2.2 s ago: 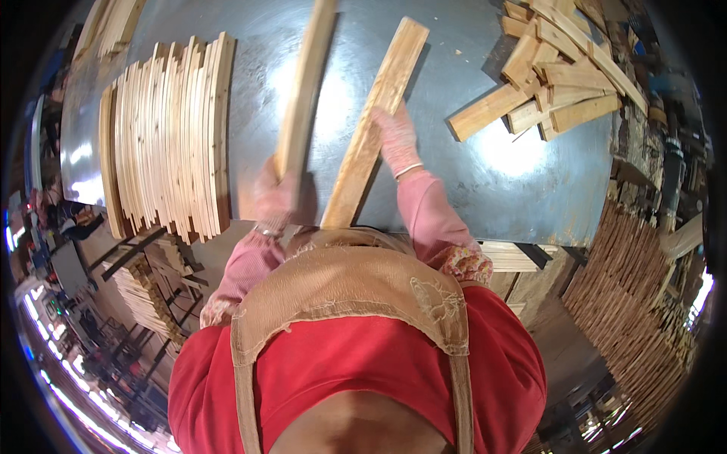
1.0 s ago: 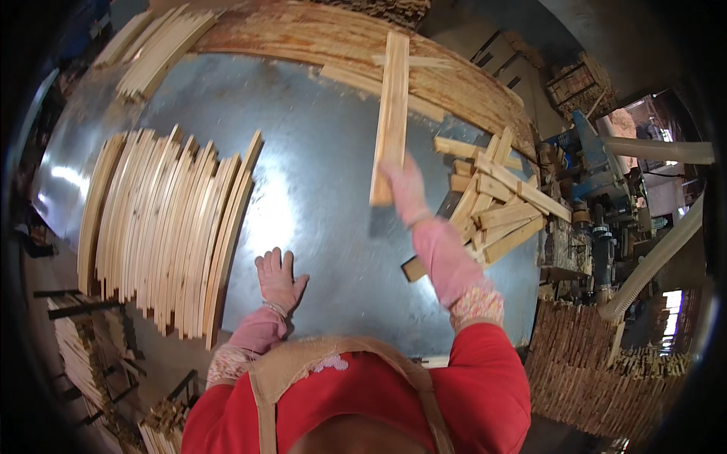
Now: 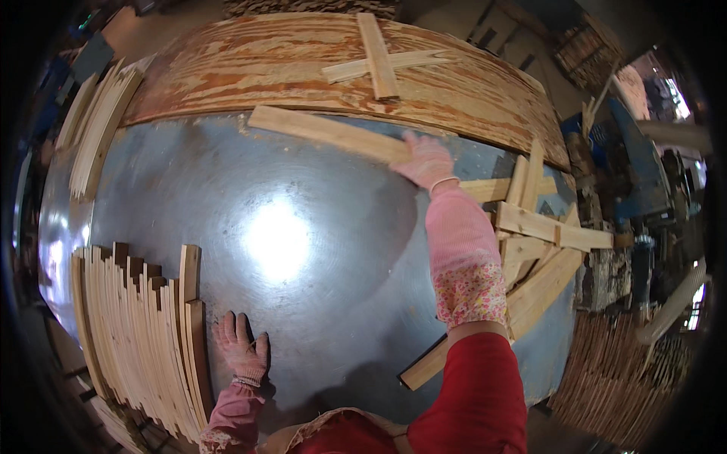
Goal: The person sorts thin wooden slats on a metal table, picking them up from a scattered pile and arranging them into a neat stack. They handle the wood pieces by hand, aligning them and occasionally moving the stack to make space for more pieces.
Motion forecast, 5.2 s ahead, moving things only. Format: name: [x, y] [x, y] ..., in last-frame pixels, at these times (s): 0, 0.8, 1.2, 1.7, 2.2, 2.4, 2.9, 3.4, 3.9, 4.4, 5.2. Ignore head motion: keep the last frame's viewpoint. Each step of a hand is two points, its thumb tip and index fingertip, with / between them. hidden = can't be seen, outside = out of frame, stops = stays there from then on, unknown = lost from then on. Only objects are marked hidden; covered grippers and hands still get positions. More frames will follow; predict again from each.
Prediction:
tan wooden slat: [329, 134] [299, 230] [295, 234] [287, 230] [303, 232] [306, 244] [202, 335] [203, 382] [203, 382] [203, 382] hidden
wide pale wooden slat: [554, 230] [554, 230] [554, 230] [554, 230] [498, 249] [433, 260] [435, 263] [290, 384] [198, 374] [163, 391] [163, 391]
light wooden slat: hidden [545, 307] [545, 307] [545, 307] [467, 339] [420, 363] [420, 363] [420, 363] [431, 347] [281, 411] [223, 431]
tan wooden slat: hidden hidden hidden hidden hidden hidden hidden hidden hidden [407, 398] [374, 396]
left hand: [260, 337]/[240, 317] [309, 309]/[299, 289] [302, 299]/[296, 284] [295, 300]/[290, 288] [308, 297]/[295, 281] [312, 313]/[302, 297] [220, 406]/[197, 400] [289, 401]/[297, 387] [207, 419]/[200, 401] [279, 409]/[273, 390] [310, 417]/[303, 408]
right hand: [394, 168]/[407, 138] [443, 257]/[463, 244] [509, 335]/[513, 323] [559, 277]/[563, 281] [476, 310]/[489, 289] [475, 276]/[487, 248] [445, 283]/[442, 258] [326, 375]/[339, 345] [436, 390]/[461, 371] [299, 438]/[301, 416] [431, 426]/[440, 403]

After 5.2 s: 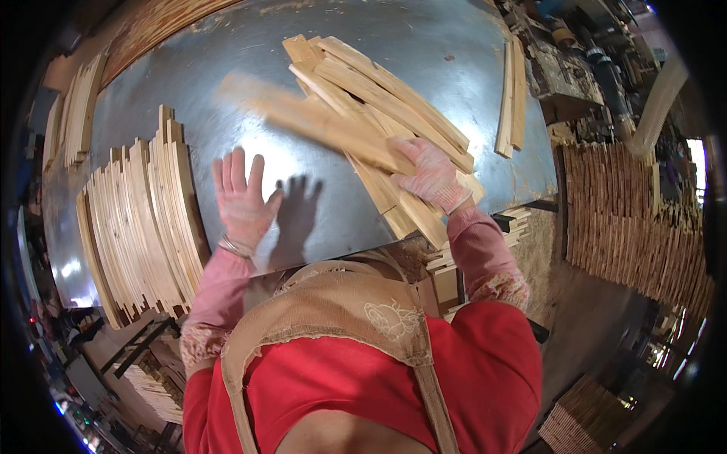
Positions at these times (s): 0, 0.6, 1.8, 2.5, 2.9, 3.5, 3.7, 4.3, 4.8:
tan wooden slat: [312, 119] [442, 167] hidden hidden hidden hidden hidden hidden hidden
pale wooden slat: [361, 136] [361, 136] [358, 160] [190, 183] [186, 201] hidden hidden hidden hidden
pinkish wooden slat: [392, 111] [392, 111] [392, 111] [354, 81] [190, 198] [197, 220] [197, 220] hidden hidden
yellowish wooden slat: hidden hidden hidden [362, 134] [362, 134] [351, 126] [315, 142] [199, 197] [199, 208]
pale wooden slat: hidden hidden hidden hidden hidden hidden [337, 144] [301, 171] [212, 223]
left hand: [272, 191]/[255, 155] [397, 200]/[393, 178] [366, 170]/[349, 174] [203, 262]/[187, 261] [210, 265]/[194, 258] [312, 217]/[302, 205] [341, 191]/[345, 189] [219, 252]/[196, 242] [215, 256]/[196, 246]
right hand: [398, 175]/[395, 142] [396, 224]/[398, 209] [527, 211]/[534, 205] [409, 152]/[414, 138] [224, 278]/[225, 260] [389, 196]/[413, 167] [357, 224]/[366, 204] [326, 232]/[334, 198] [287, 253]/[288, 227]

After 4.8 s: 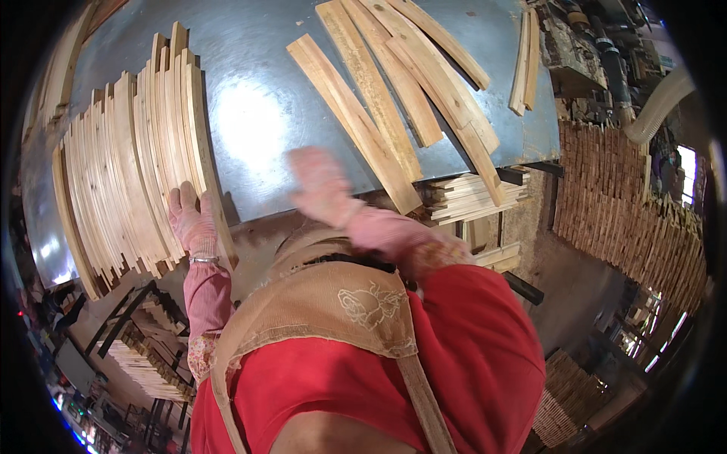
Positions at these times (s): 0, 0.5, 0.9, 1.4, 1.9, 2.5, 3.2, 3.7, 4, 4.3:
orange-tinted wooden slat: [354, 123] [291, 119] [203, 146] [203, 146] hidden hidden hidden hidden hidden hidden
mottled wooden slat: [373, 91] [373, 91] [326, 107] [214, 124] [218, 149] hidden hidden hidden hidden hidden
wide tan wooden slat: [400, 74] [400, 74] [400, 74] [381, 54] [331, 87] [149, 148] [132, 174] stops
knotty wooden slat: [426, 66] [426, 66] [426, 66] [426, 66] [418, 79] [218, 147] [215, 124] hidden hidden hidden
light wooden slat: [441, 40] [441, 40] [441, 40] [441, 40] [441, 40] [441, 40] [417, 22] [550, 154] [519, 221] [489, 205]
pair of long wooden slats: hidden hidden [446, 87] [446, 87] [446, 87] [446, 87] [446, 87] [446, 87] [444, 116] [421, 109]
left hand: [206, 196]/[184, 186] [295, 148]/[284, 150] [267, 171]/[232, 153] [239, 180]/[216, 170] [330, 146]/[324, 140] [157, 232]/[152, 224] [233, 163]/[211, 151] [404, 151]/[413, 124] [387, 123]/[412, 100] [381, 95]/[403, 73]
right hand: [294, 188]/[297, 159] [336, 167]/[350, 146] [327, 173]/[330, 148] [397, 136]/[413, 119] [425, 117]/[442, 89] [255, 220]/[249, 189] [458, 77]/[469, 62] [523, 220]/[538, 215] [484, 235]/[488, 244] [462, 209]/[456, 211]

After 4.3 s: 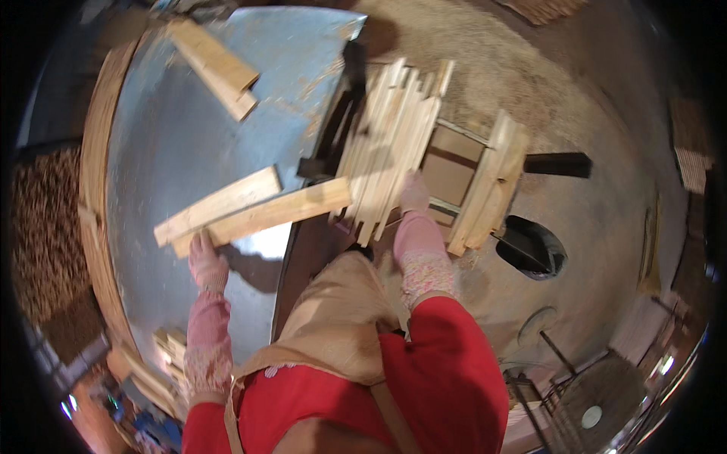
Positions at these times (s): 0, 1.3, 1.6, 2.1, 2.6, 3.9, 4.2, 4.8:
wide tan wooden slat: [214, 393] [214, 393] [214, 393] [214, 393] [214, 393] [198, 395] [177, 396] [130, 359]
pair of long wooden slats: [244, 212] [195, 259] [185, 245] [176, 238] [182, 331] [205, 352] [205, 352] hidden
pair of short wooden slats: [214, 68] [214, 68] [212, 47] [203, 145] [199, 235] [220, 251] [228, 292] [228, 292]
left hand: [218, 255]/[203, 229] [220, 280]/[231, 267] [200, 267]/[216, 259] [185, 257]/[201, 241] [227, 336]/[220, 342] [247, 407]/[241, 412] [219, 406]/[213, 411] [159, 369]/[153, 368]
right hand: [407, 172]/[413, 172] [226, 252]/[232, 239] [231, 90]/[247, 54] [204, 195]/[204, 169] [215, 307]/[213, 292] [208, 357]/[200, 339] [208, 379]/[201, 357] [213, 388]/[207, 374]

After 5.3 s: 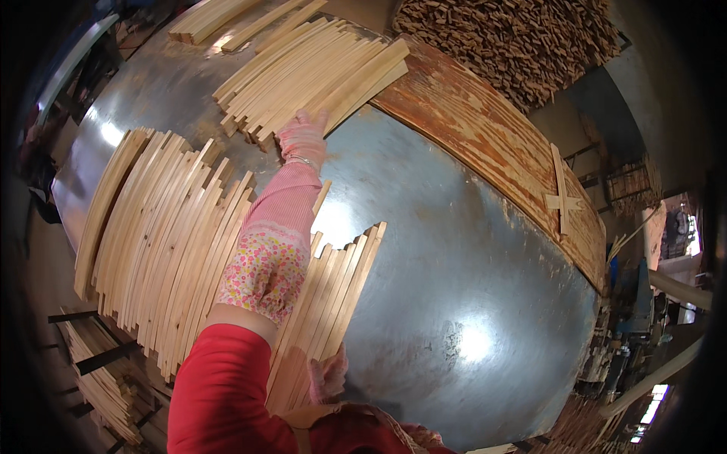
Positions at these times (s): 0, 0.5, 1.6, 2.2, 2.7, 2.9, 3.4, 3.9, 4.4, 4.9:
wide tan wooden slat: [354, 85] [371, 96] [391, 105] [394, 103] [347, 108] [347, 108] [347, 108] hidden hidden hidden
large stack of wooden slats: [216, 261] [216, 261] [216, 261] [216, 261] [216, 261] [216, 261] [251, 327] [294, 344] [311, 334] [315, 327]
left hand: [318, 140]/[321, 114] [321, 139]/[319, 122] [343, 141]/[334, 131] [358, 142]/[358, 123] [280, 186]/[278, 162] [179, 296]/[153, 284] [156, 326]/[148, 320] [212, 387]/[220, 386] [214, 292]/[201, 272] [288, 248]/[278, 214]
right hand: [313, 360]/[330, 336] [315, 358]/[331, 335] [318, 361]/[335, 337] [319, 370]/[336, 345] [312, 358]/[334, 334] [319, 355]/[350, 335] [330, 343]/[358, 323] [396, 325]/[405, 305] [401, 283]/[416, 272] [407, 285]/[415, 273]

